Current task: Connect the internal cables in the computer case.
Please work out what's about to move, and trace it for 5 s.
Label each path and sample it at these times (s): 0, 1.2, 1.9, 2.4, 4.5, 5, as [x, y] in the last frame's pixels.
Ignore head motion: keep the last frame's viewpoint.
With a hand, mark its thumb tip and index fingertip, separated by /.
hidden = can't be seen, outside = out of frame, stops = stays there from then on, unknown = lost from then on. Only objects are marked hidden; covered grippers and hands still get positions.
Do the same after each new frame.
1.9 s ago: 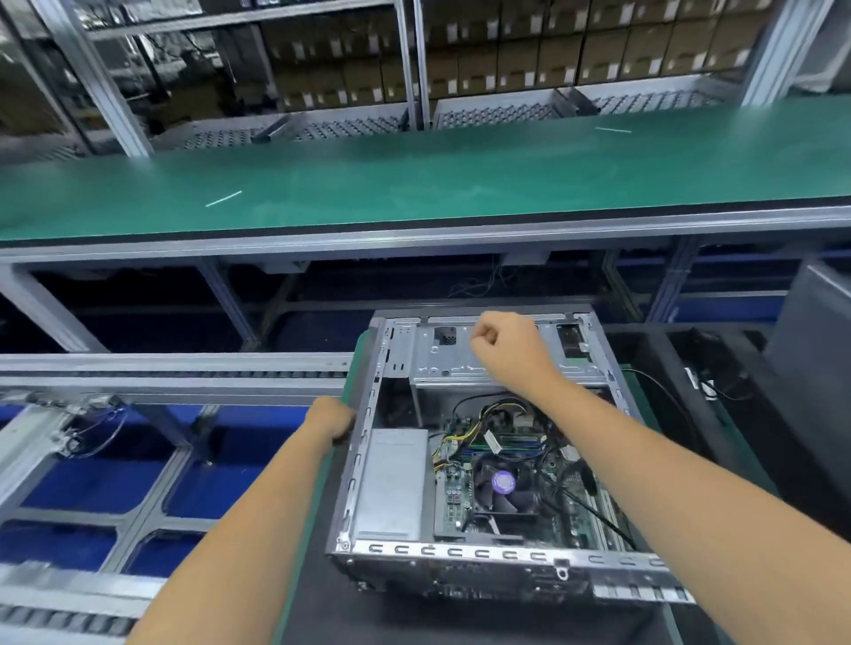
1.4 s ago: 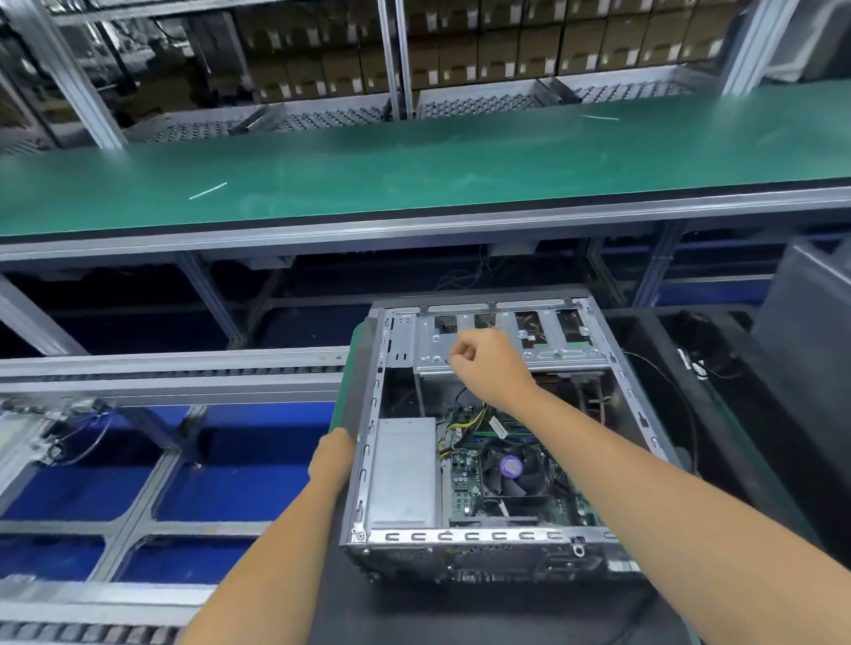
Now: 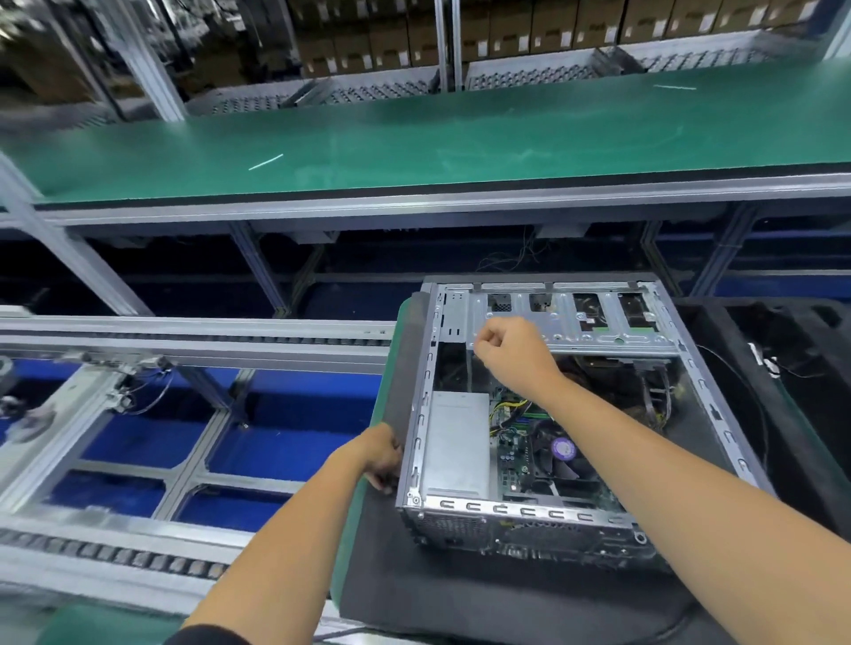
left hand: [401, 464]/[397, 472] [426, 463]/[425, 457] [415, 429]/[418, 446] [413, 426]/[423, 448] [590, 409]/[598, 415] [617, 397]/[640, 405]
right hand: [481, 342]/[477, 354] [485, 341]/[481, 352] [521, 359]/[516, 369] [534, 361]/[530, 375] [654, 403]/[659, 398] [651, 401]/[663, 417]

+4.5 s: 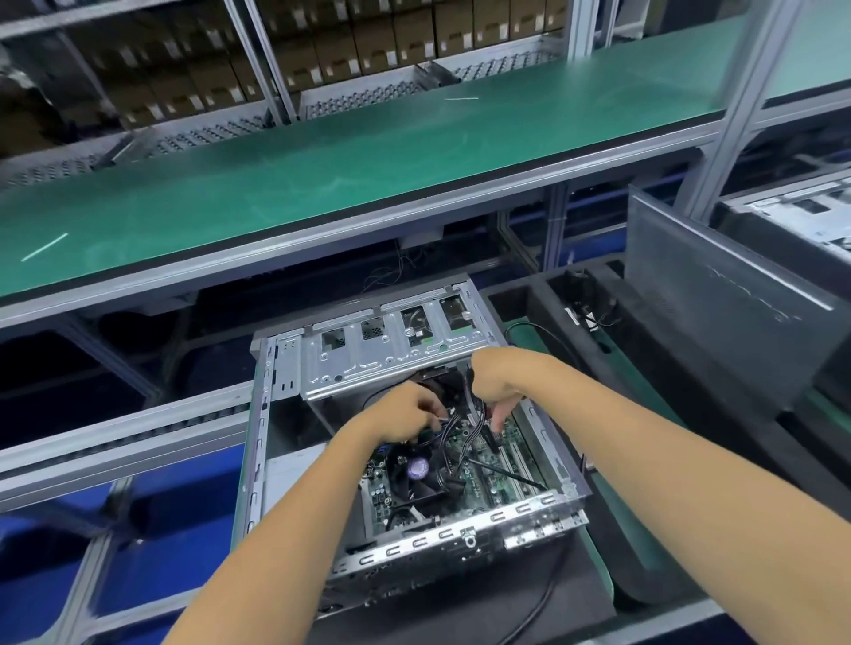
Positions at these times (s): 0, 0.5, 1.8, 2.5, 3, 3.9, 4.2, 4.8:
black cable bundle: [456, 432] [450, 420] [442, 412] [446, 412] stops
left hand: [432, 419]/[442, 421] [449, 401]/[466, 404] [444, 372]/[452, 370] [441, 364]/[444, 359] [445, 367]/[443, 362] [447, 377]/[446, 373] [452, 383]/[449, 376] [442, 368]/[446, 364]
right hand: [478, 397]/[477, 393] [475, 396]/[489, 407] [443, 364]/[452, 361] [445, 352]/[446, 357] [441, 358]/[444, 362] [443, 366]/[449, 370] [443, 367]/[450, 371] [435, 369]/[447, 370]

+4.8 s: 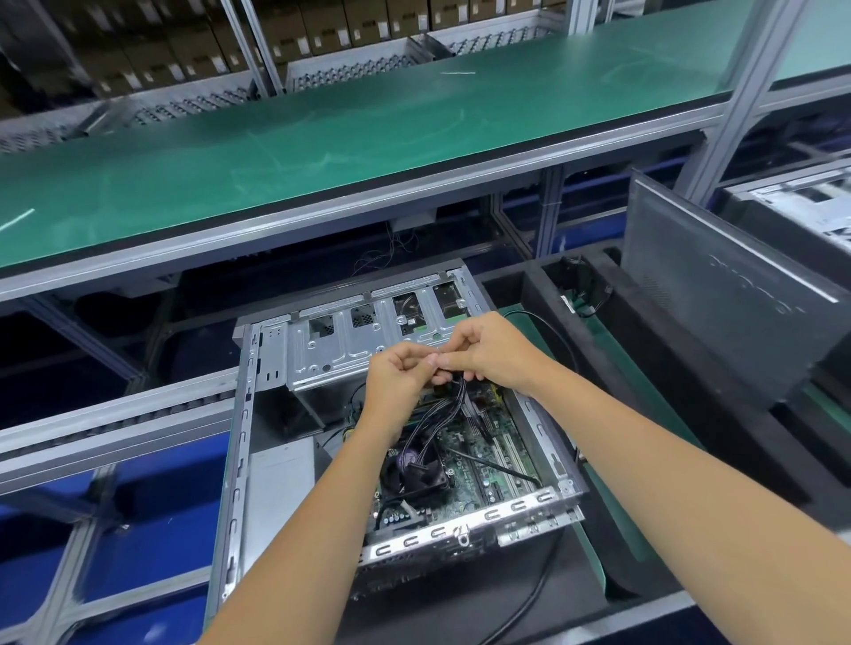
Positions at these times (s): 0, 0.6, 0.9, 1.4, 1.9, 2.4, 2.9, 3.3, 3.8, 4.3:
left hand: [436, 359]/[441, 355] [436, 360]/[439, 362] [426, 360]/[432, 364] [395, 359]/[401, 366] [388, 354]/[397, 365] [395, 358]/[398, 376] [332, 359]/[339, 394] [228, 434]/[244, 472] [85, 633]/[121, 644] outside
right hand: [429, 360]/[441, 361] [437, 360]/[443, 361] [444, 358]/[448, 361] [459, 357]/[458, 363] [460, 351]/[457, 360] [454, 354]/[454, 365] [342, 361]/[354, 387] [237, 451]/[250, 459] outside outside

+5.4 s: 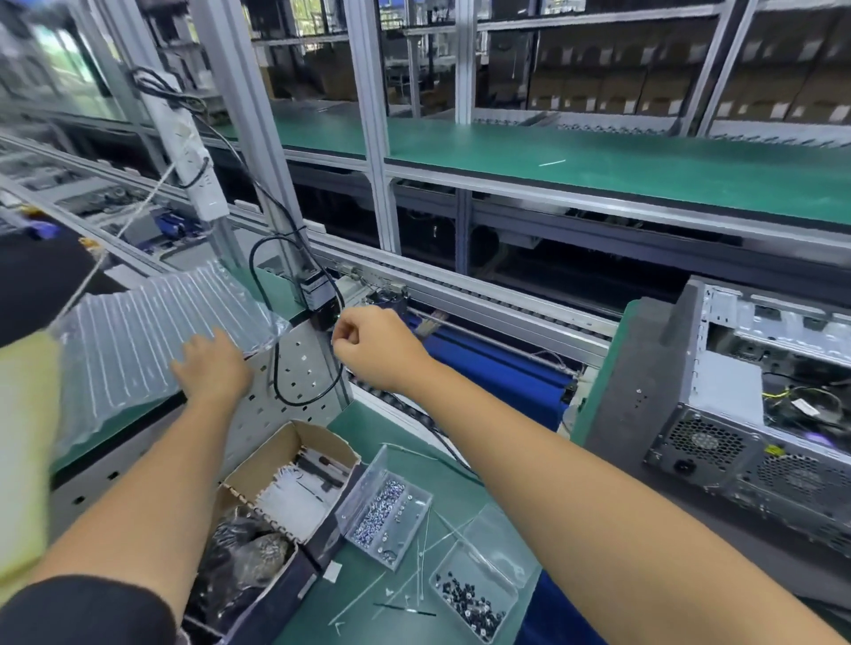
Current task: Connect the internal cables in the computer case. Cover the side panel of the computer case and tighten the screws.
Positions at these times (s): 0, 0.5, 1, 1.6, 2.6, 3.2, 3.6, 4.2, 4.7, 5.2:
clear plastic air cushion: [157, 339] [151, 337] [243, 320] [554, 283] [824, 348] [842, 344] outside outside [844, 411] [848, 423]
left hand: [224, 372]/[216, 351] [217, 359]/[213, 341] [338, 286]/[335, 299] [677, 305]/[689, 284] outside outside [796, 311]/[828, 304] [802, 336]/[780, 303] [802, 381]/[793, 345] [767, 380]/[768, 360]
right hand: [346, 337]/[336, 345] [329, 339]/[318, 347] [341, 270]/[355, 297] [696, 242]/[705, 264] outside [841, 333]/outside outside [827, 396]/[834, 373] [820, 427]/[833, 413] [816, 426]/[819, 412]

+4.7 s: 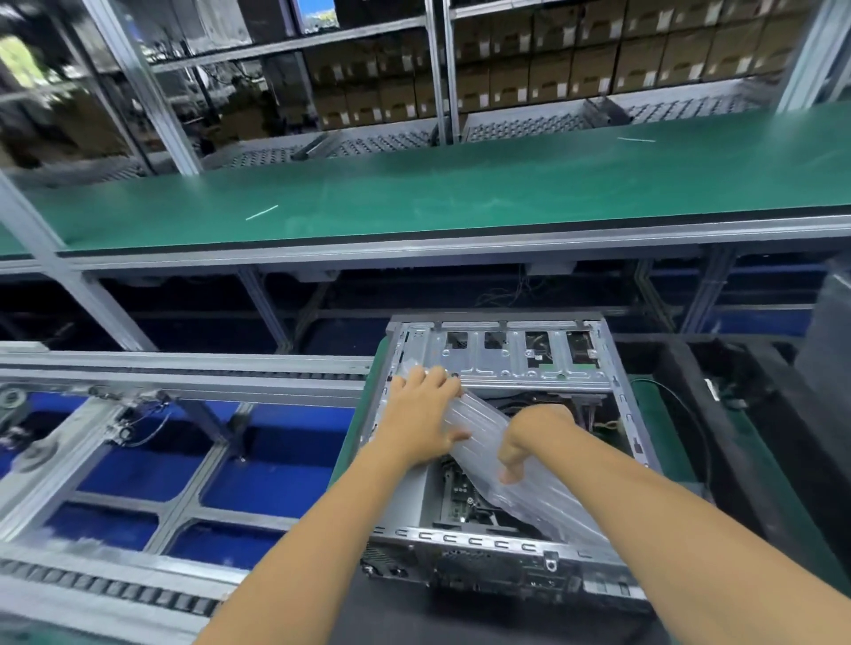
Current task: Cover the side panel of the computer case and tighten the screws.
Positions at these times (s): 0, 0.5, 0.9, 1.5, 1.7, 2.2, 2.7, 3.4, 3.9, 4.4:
clear plastic air cushion: [499, 463] [507, 474] [523, 482] [523, 464] [511, 460] [512, 453] [505, 455] [511, 471] [552, 489] [552, 489]
left hand: [472, 430]/[459, 389] [450, 435]/[454, 406] [481, 437]/[491, 414] [637, 512]/[636, 461] [627, 517]/[621, 469] [634, 513]/[633, 464] [625, 471]/[616, 468] [514, 401]/[500, 414] [614, 391]/[603, 398] [828, 408]/[838, 411]
right hand: [501, 472]/[523, 437] [493, 478]/[511, 442] [491, 451]/[523, 446] [563, 396]/[560, 406] [558, 391]/[562, 400] [555, 393]/[559, 405] [553, 394]/[557, 405] [549, 393]/[554, 405] [621, 375]/[605, 381] outside/[846, 385]

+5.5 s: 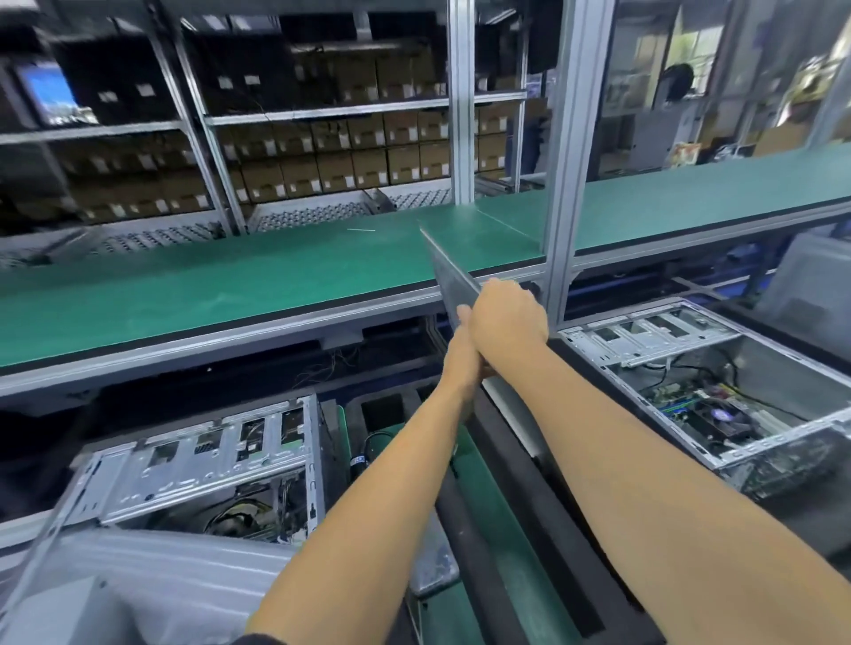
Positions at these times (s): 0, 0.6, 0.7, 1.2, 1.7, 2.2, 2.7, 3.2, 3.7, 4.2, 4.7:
dark gray side panel: [472, 319] [252, 348] [204, 364] [167, 470] [210, 512] [213, 544] [224, 542] [221, 540] [206, 543] [204, 544] [206, 554]
left hand: [471, 308]/[504, 330] [211, 394]/[186, 405] [145, 438]/[126, 448] outside [4, 548]/[1, 581] outside [51, 564]/[40, 537] [68, 542]/[38, 535] [68, 543]/[32, 543] [72, 547]/[35, 538] [72, 561]/[29, 543]
right hand: [469, 300]/[488, 299] [185, 421]/[195, 430] [102, 455]/[142, 459] [261, 420]/[292, 427] [303, 499]/[314, 516] [310, 543]/[314, 547] [252, 516]/[283, 467] [251, 504]/[290, 468] outside outside outside

